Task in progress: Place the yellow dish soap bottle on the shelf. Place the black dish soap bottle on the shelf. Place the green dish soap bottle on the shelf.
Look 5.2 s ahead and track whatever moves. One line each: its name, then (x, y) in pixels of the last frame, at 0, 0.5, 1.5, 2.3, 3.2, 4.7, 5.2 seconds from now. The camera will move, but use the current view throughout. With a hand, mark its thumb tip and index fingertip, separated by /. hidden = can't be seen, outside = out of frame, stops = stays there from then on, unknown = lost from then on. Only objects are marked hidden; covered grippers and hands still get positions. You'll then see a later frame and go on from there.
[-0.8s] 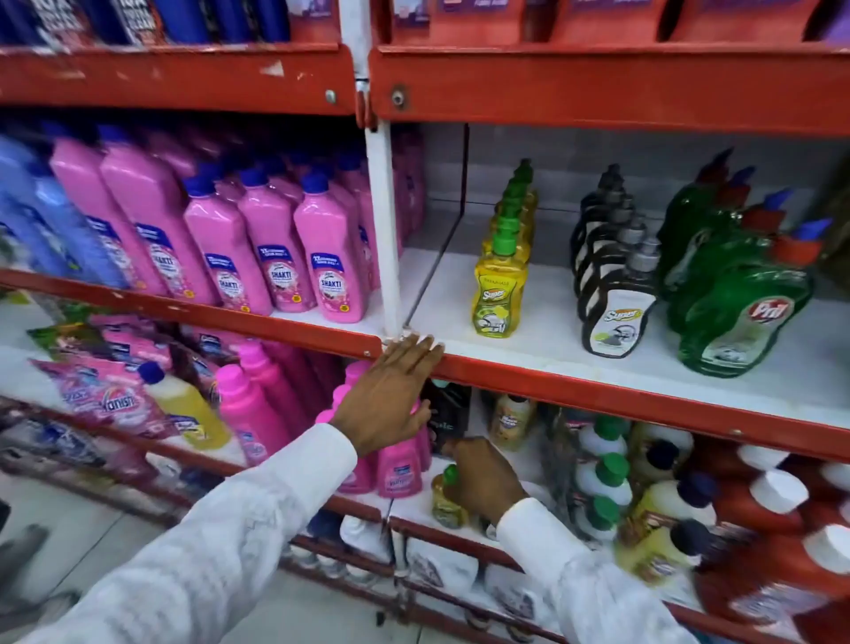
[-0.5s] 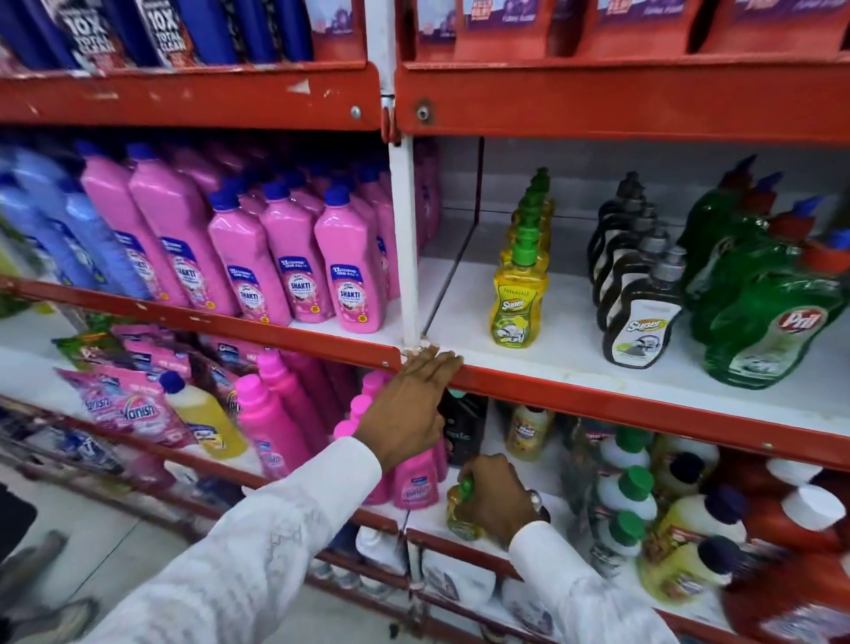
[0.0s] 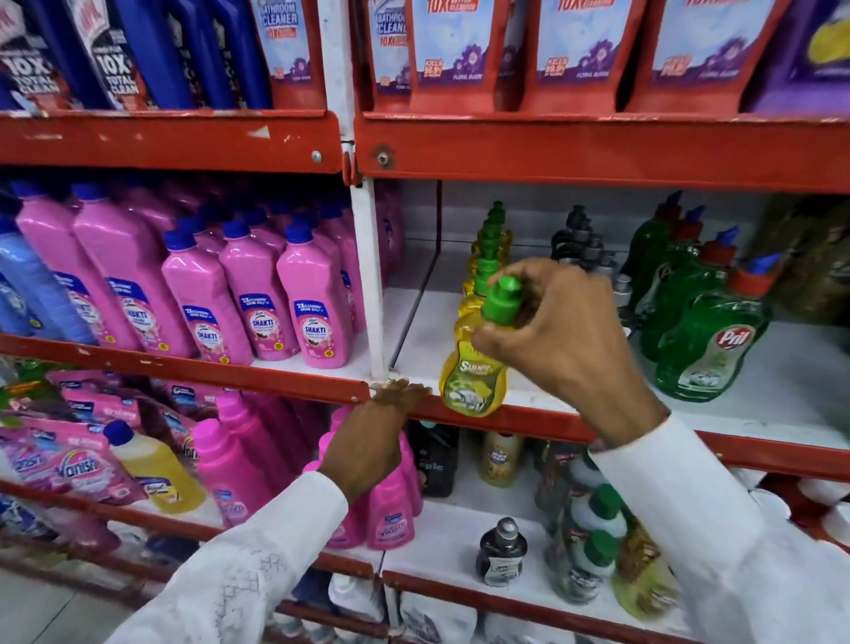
yellow dish soap bottle with green cap: (478, 361) (469, 345) stops
black dish soap bottle with grey cap: (502, 555) (502, 555) (502, 555) (626, 411) (599, 362) stops
green Pril dish soap bottle: (713, 341) (713, 341) (713, 341) (713, 341) (713, 341) (727, 367) (715, 367)
left hand: (380, 429)/(428, 381) (389, 442)/(430, 382) (461, 450)/(464, 393) (527, 434)/(530, 407) (618, 463)/(634, 420) (636, 448)/(652, 416) (693, 410)/(675, 375)
right hand: (479, 331)/(487, 293) (450, 313)/(470, 291) (506, 528)/(511, 497) (625, 390)/(629, 348) (661, 354)/(681, 311) (688, 379)/(766, 359) (749, 416)/(745, 387)

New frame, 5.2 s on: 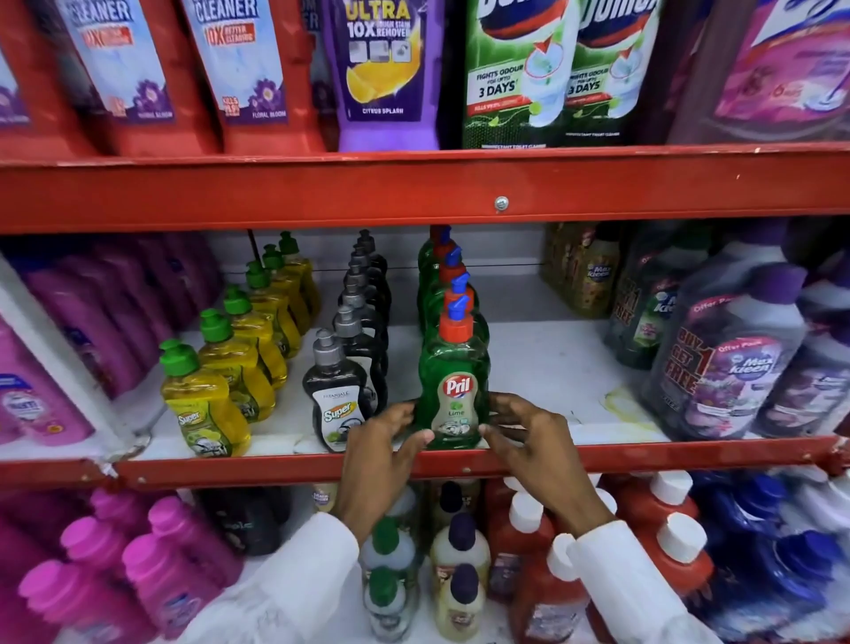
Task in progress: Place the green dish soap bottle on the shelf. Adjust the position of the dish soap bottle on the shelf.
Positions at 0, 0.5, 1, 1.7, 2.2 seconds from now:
left hand: (432, 432)/(421, 398) (440, 435)/(428, 402) (323, 440)/(326, 427) (338, 437)/(331, 405) (299, 440)/(305, 410)
right hand: (483, 428)/(482, 399) (492, 431)/(488, 403) (437, 446)/(439, 425) (366, 426)/(372, 402) (383, 429)/(385, 408)

